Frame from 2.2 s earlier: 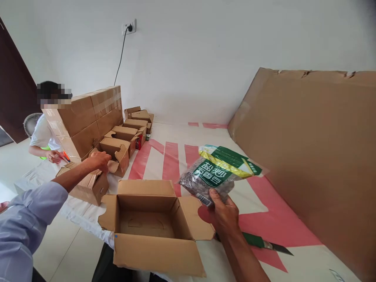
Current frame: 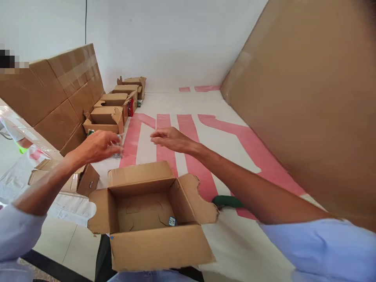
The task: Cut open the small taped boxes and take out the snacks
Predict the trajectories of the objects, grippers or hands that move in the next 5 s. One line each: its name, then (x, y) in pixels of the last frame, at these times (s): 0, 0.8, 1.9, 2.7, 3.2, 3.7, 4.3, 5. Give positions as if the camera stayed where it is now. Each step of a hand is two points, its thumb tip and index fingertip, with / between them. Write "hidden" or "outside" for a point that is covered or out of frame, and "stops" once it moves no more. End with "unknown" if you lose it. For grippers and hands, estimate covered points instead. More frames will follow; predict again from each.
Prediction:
green and clear snack bag: (113, 144) (105, 144) stops
small open cardboard box with blue sticker: (147, 213) (127, 198) (135, 209) (136, 207) (137, 208) (137, 208) (138, 209) (142, 212)
left hand: (120, 153)/(119, 150) (114, 229)/(110, 216) (134, 244)/(119, 237) (133, 241)/(118, 239) (135, 243)/(118, 241) (133, 240)/(115, 241) (135, 242)/(116, 242) (142, 244)/(141, 240)
right hand: (157, 141)/(155, 143) (182, 199)/(171, 193) (189, 223)/(177, 226) (189, 225)/(176, 224) (194, 223)/(185, 225) (195, 221)/(191, 226) (189, 228)/(182, 228) (176, 220)/(182, 237)

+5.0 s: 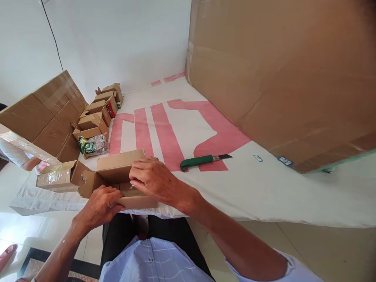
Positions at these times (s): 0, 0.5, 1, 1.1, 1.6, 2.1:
small open cardboard box with blue sticker: (117, 183) (118, 182) (135, 185) (136, 182) (138, 182) (126, 183)
left hand: (122, 205)/(121, 203) (108, 194)/(110, 192) (126, 176)/(128, 179) (128, 171)/(131, 177) (134, 178)/(142, 175) (111, 199)/(118, 198)
right hand: (132, 177)/(136, 186) (145, 155)/(140, 158) (153, 168)/(156, 173) (155, 166)/(160, 172) (161, 167)/(162, 171) (146, 194)/(150, 178)

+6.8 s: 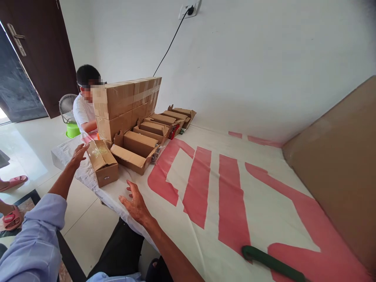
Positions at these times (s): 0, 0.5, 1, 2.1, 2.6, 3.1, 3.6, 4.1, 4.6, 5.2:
small cardboard box with clear tape: (102, 162) (144, 191) (164, 196) (164, 205) (161, 203) (157, 202) (158, 204) (158, 206) (160, 204) (163, 204)
green utility knife: (279, 266) (279, 266) (279, 266) (213, 200) (215, 192) (175, 210) (184, 195) (176, 194) (169, 184) (166, 186)
left hand: (90, 144)/(87, 144) (118, 184)/(116, 180) (135, 182)/(133, 180) (138, 194)/(145, 182) stops
right hand: (121, 197)/(125, 181) (152, 212)/(166, 188) (178, 226)/(182, 200) (209, 203)/(198, 202) (216, 192)/(205, 188) (174, 232)/(172, 206) (191, 203)/(184, 196) (189, 198)/(181, 197) (180, 184)/(178, 194) (176, 186)/(181, 198)

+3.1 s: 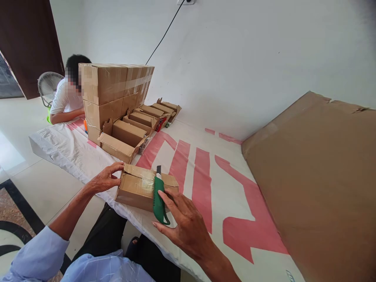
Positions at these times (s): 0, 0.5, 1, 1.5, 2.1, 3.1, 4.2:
small cardboard box with clear tape: (145, 189) (146, 191) (147, 192) (148, 190) (150, 190) (157, 191) (157, 192)
green utility knife: (159, 196) (169, 182) (163, 181) (159, 172) (158, 174) (187, 185) (243, 237)
left hand: (126, 182)/(132, 170) (125, 184)/(133, 170) (126, 184)/(133, 170) (125, 183)/(133, 171) (126, 182)/(135, 171) (127, 182)/(138, 172) (130, 200)/(136, 159)
right hand: (157, 214)/(157, 192) (174, 189)/(168, 183) (174, 184)/(166, 183) (167, 172)/(164, 181) (163, 174)/(166, 184) (189, 185)/(182, 192) (242, 246)/(243, 241)

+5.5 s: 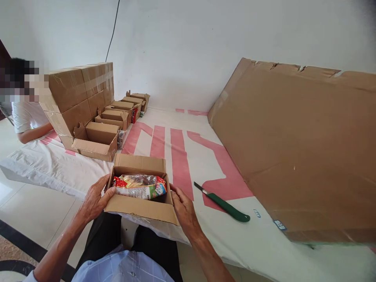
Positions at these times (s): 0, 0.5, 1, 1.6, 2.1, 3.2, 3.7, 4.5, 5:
red and clear rice cracker bag: (139, 186) (139, 186) (133, 188) (135, 184) (133, 150) (131, 138) (134, 136) (133, 130) (132, 133)
left hand: (114, 187)/(115, 175) (120, 198)/(112, 170) (120, 200)/(114, 169) (124, 198)/(117, 167) (123, 165)/(121, 151) (121, 152)/(122, 145) (124, 151)/(124, 144) (124, 144)/(124, 140) (125, 146)/(124, 141)
right hand: (171, 190)/(164, 184) (160, 190)/(155, 183) (157, 185)/(155, 186) (153, 166)/(149, 163) (140, 123)/(134, 116) (146, 151)/(139, 149) (145, 150)/(141, 149) (144, 140)/(139, 141) (145, 142)/(140, 142)

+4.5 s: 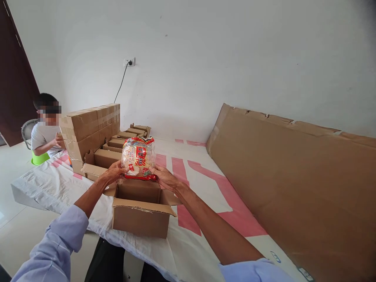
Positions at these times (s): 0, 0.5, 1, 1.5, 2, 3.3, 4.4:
small open cardboard box with blue sticker: (101, 164) (101, 164) (101, 164) (115, 169) (115, 167) (118, 163) (126, 154)
red and clear rice cracker bag: (139, 158) (139, 160) (146, 158) (180, 157) (187, 165) (187, 181) (187, 181)
left hand: (131, 170)/(130, 165) (131, 171)/(130, 166) (128, 174)/(130, 165) (109, 193)/(116, 179) (97, 177)/(107, 163) (107, 175)/(111, 166) (118, 163)/(121, 155)
right hand: (148, 167)/(144, 167) (149, 169)/(145, 168) (156, 168)/(151, 167) (181, 171)/(180, 170) (187, 179)/(186, 178) (186, 192)/(184, 192) (187, 193)/(184, 193)

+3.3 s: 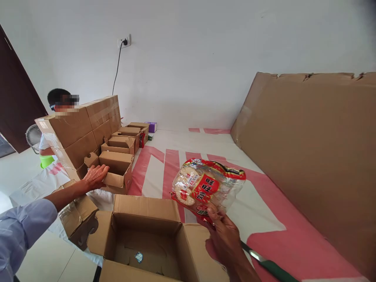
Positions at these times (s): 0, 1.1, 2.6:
small open cardboard box with blue sticker: (113, 171) (124, 157) (126, 143)
red and clear rice cracker bag: (206, 188) (207, 187) (123, 162)
left hand: (104, 184)/(108, 173) (118, 167)/(120, 157) (114, 153)/(116, 150)
right hand: (206, 206)/(203, 202) (208, 207)/(204, 203) (131, 156)/(134, 154)

